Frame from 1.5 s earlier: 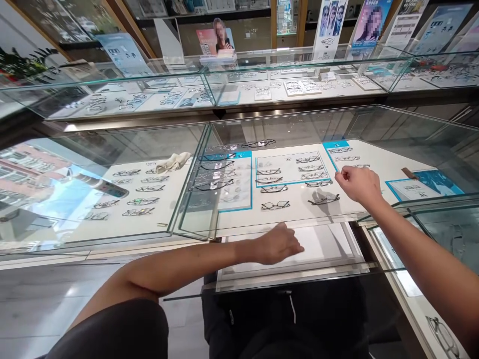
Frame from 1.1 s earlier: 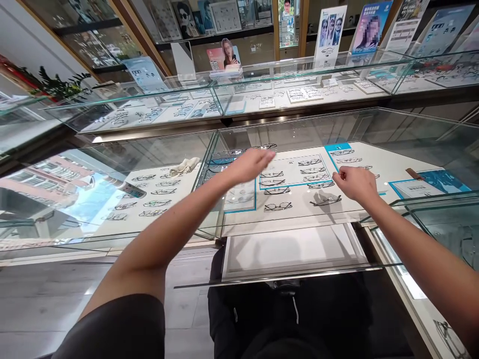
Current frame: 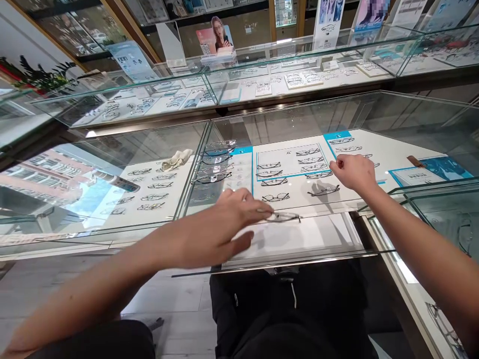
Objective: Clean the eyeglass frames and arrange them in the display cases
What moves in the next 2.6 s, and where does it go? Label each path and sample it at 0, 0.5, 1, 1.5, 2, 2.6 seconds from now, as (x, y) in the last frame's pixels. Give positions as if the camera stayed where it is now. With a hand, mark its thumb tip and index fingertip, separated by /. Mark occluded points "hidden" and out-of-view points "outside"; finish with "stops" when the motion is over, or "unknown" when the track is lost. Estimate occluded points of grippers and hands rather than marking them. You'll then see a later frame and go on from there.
black thin-rimmed eyeglasses: (277, 216) (279, 243) (273, 189) (270, 163) (270, 157) (271, 157)
left hand: (254, 231)/(277, 221) (272, 263)/(272, 259) (275, 206)/(273, 192) (275, 168)/(271, 158) (278, 163)/(274, 160) (281, 164)/(278, 162)

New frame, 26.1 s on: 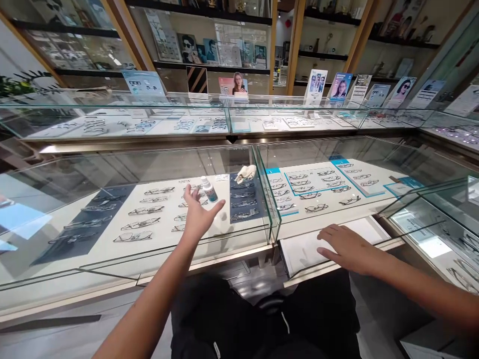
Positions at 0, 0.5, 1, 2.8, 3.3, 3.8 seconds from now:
small spray bottle: (209, 189) (193, 191) (109, 214) (114, 216) stops
right hand: (318, 249)/(317, 243) (325, 227)/(327, 212) (317, 209)/(313, 198) (321, 208)/(316, 197) (319, 202)/(316, 201) (266, 164)/(274, 173)

